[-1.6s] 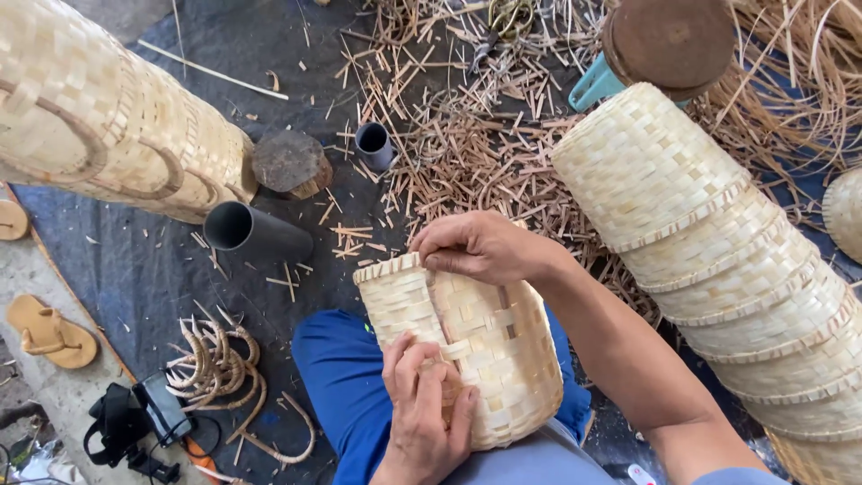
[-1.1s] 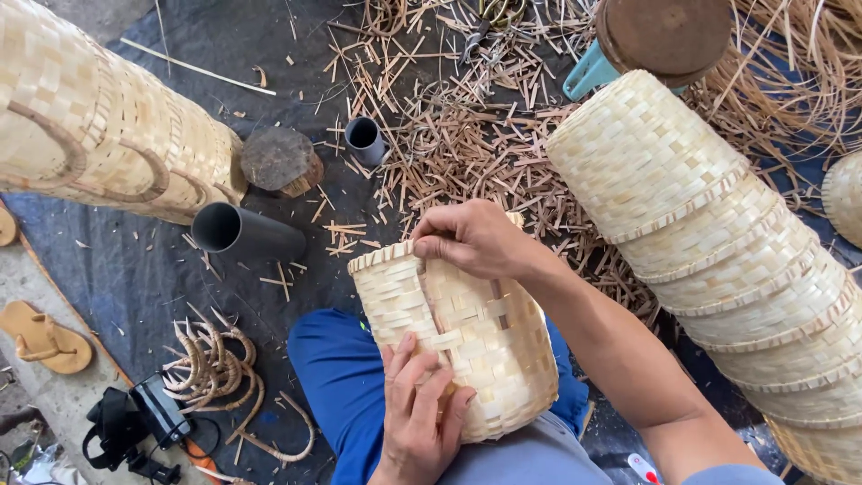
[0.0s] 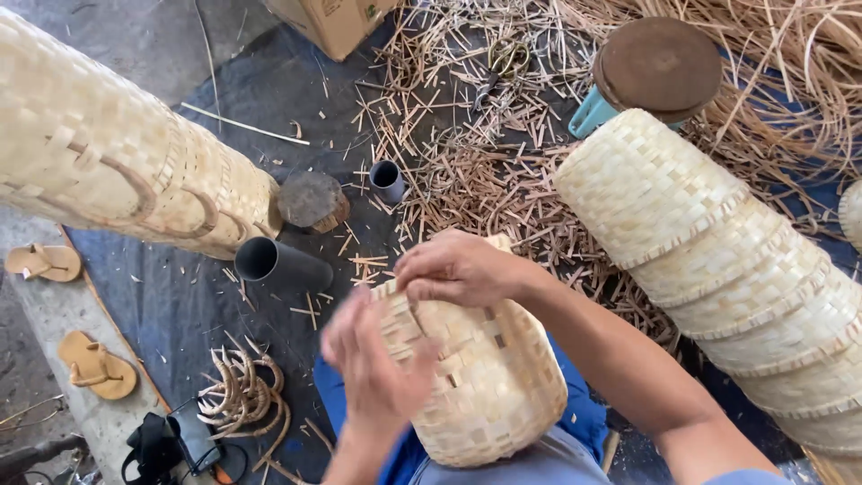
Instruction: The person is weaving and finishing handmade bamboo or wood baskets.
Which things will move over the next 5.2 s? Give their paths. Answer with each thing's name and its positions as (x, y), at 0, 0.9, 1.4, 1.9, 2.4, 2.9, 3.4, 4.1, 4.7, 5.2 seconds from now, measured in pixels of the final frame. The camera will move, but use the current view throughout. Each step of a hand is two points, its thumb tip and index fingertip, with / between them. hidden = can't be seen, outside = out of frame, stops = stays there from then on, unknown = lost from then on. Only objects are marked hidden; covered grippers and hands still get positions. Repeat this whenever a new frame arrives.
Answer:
woven bamboo basket: (474, 364) (506, 356) (503, 355) (504, 345) (495, 346) (496, 346) (494, 346) (499, 345) (489, 350) (493, 354)
curved bamboo handle: (401, 294) (407, 386) (414, 371) (409, 357) (400, 359) (396, 368) (394, 375) (398, 373) (398, 369) (411, 366)
left hand: (439, 341)/(386, 310) (421, 384)/(406, 348) (443, 354)/(425, 351) (443, 402)/(438, 378) (455, 397)/(439, 388) (460, 402)/(434, 405) (460, 412)/(430, 405) (453, 415)/(435, 399) (408, 362)/(400, 340) (420, 363)/(409, 347)
right hand: (414, 296)/(404, 284) (527, 315)/(509, 267) (524, 321)/(510, 267) (518, 284)/(499, 253) (504, 284)/(485, 256) (508, 295)/(492, 260) (510, 304)/(497, 261) (514, 298)/(499, 259) (506, 295)/(487, 260) (497, 307)/(472, 267)

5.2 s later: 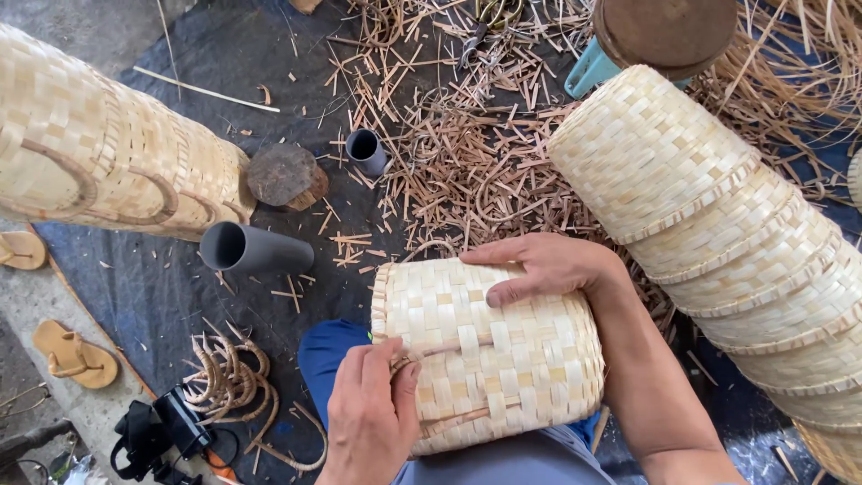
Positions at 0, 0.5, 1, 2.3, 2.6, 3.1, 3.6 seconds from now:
curved bamboo handle: (400, 369) (417, 373) (416, 370) (391, 389) (381, 397) (405, 375) (377, 383)
left hand: (411, 365)/(398, 349) (420, 373)/(414, 353) (420, 370)/(416, 350) (382, 396)/(399, 364) (375, 393)/(371, 348) (429, 354)/(409, 352) (412, 366)/(390, 339)

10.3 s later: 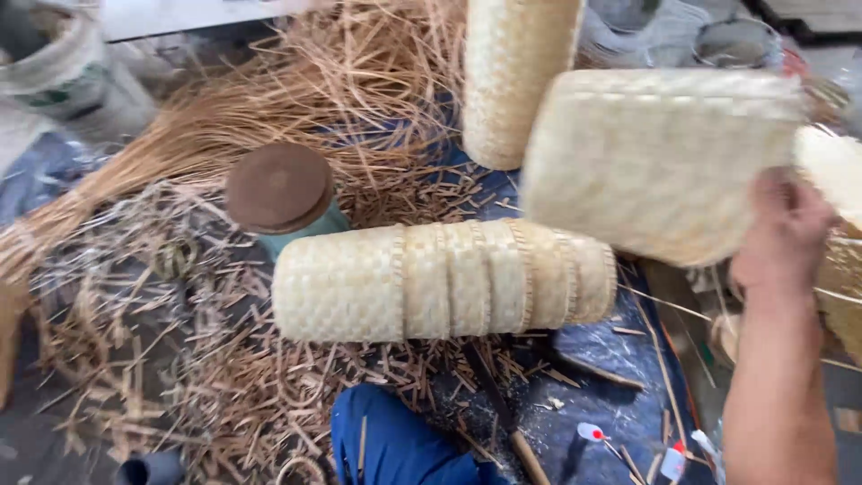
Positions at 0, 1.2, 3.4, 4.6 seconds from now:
woven bamboo basket: (660, 164) (393, 449) outside outside
curved bamboo handle: (299, 465) hidden (314, 479) (371, 382)
right hand: (768, 193)/(755, 208) (361, 342)/(356, 357) outside (371, 406)/(365, 378)

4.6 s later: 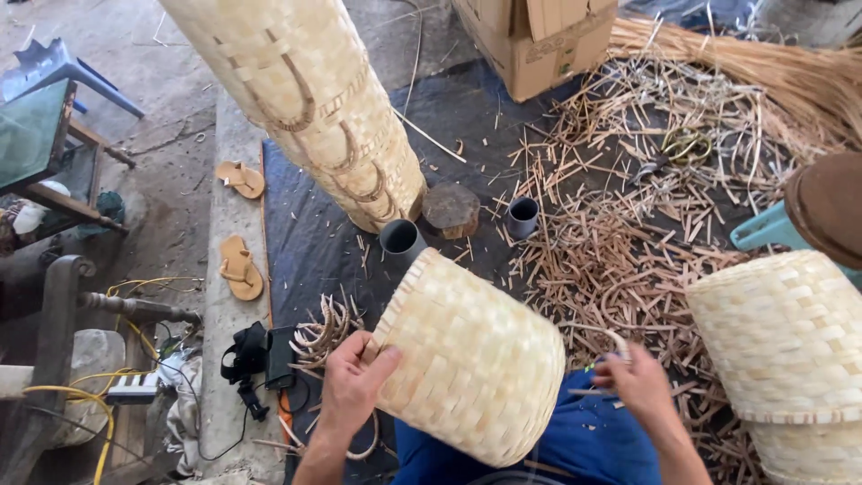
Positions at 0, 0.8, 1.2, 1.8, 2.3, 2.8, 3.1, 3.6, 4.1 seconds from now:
woven bamboo basket: (465, 357) (503, 399) (520, 401) (530, 408) (530, 410) (530, 404) (547, 399) (580, 404) (596, 406)
curved bamboo handle: (617, 342) (625, 332) (674, 303) (652, 245) (553, 305) (553, 303) (592, 302) (645, 309) (667, 309)
left hand: (395, 352)/(392, 356) (498, 342)/(505, 319) (505, 325)/(507, 306) (521, 331)/(523, 304) (519, 343)/(515, 303) (530, 346)/(515, 293) (534, 372)/(524, 330) (566, 383)/(582, 363) (609, 388)/(603, 355)
right hand: (612, 356)/(625, 337) (634, 358)/(620, 320) (726, 342)/(688, 296) (658, 251)/(640, 225) (562, 310)/(544, 299) (557, 303)/(542, 296) (595, 304)/(579, 297) (658, 309)/(638, 304) (691, 304)/(669, 308)

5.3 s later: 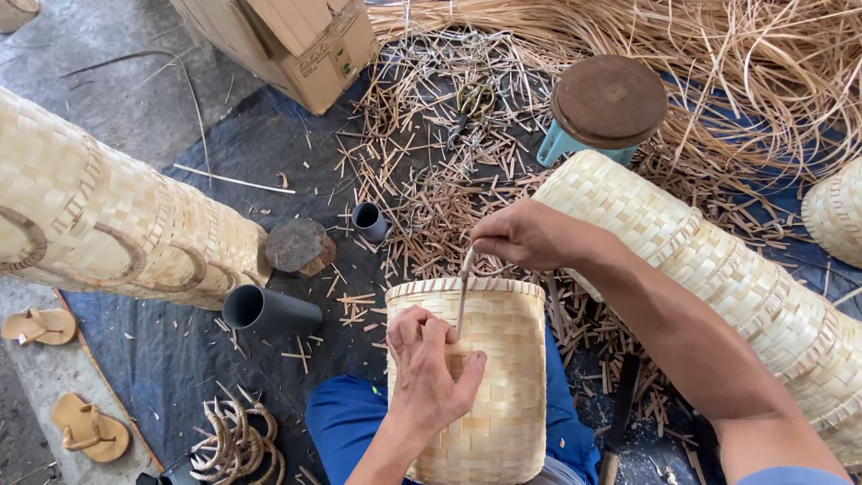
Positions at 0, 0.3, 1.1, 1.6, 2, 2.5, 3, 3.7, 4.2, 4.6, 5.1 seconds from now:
woven bamboo basket: (469, 381) (470, 377) (463, 379) (464, 378) (462, 380) (460, 384) (451, 410) (431, 392) (437, 390) stops
curved bamboo handle: (471, 256) (469, 265) (459, 269) (469, 267) (459, 267) (446, 278) (384, 313) (396, 288) (387, 279) (369, 285) (380, 287)
left hand: (480, 360)/(451, 337) (467, 378)/(442, 348) (471, 399)/(449, 367) (468, 397)/(446, 367) (471, 392)/(444, 362) (479, 400)/(444, 373) (419, 343)/(372, 305) (366, 289)/(385, 297) (359, 282)/(388, 288) (344, 289)/(384, 291) (352, 294)/(390, 292)
right hand: (477, 247)/(475, 246) (471, 261)/(470, 263) (463, 261)/(467, 262) (474, 256)/(474, 261) (462, 254)/(468, 263) (449, 277)/(453, 281) (396, 323)/(399, 315) (430, 339)/(398, 284) (402, 305)/(398, 281) (382, 291)/(392, 283) (396, 297)/(405, 284)

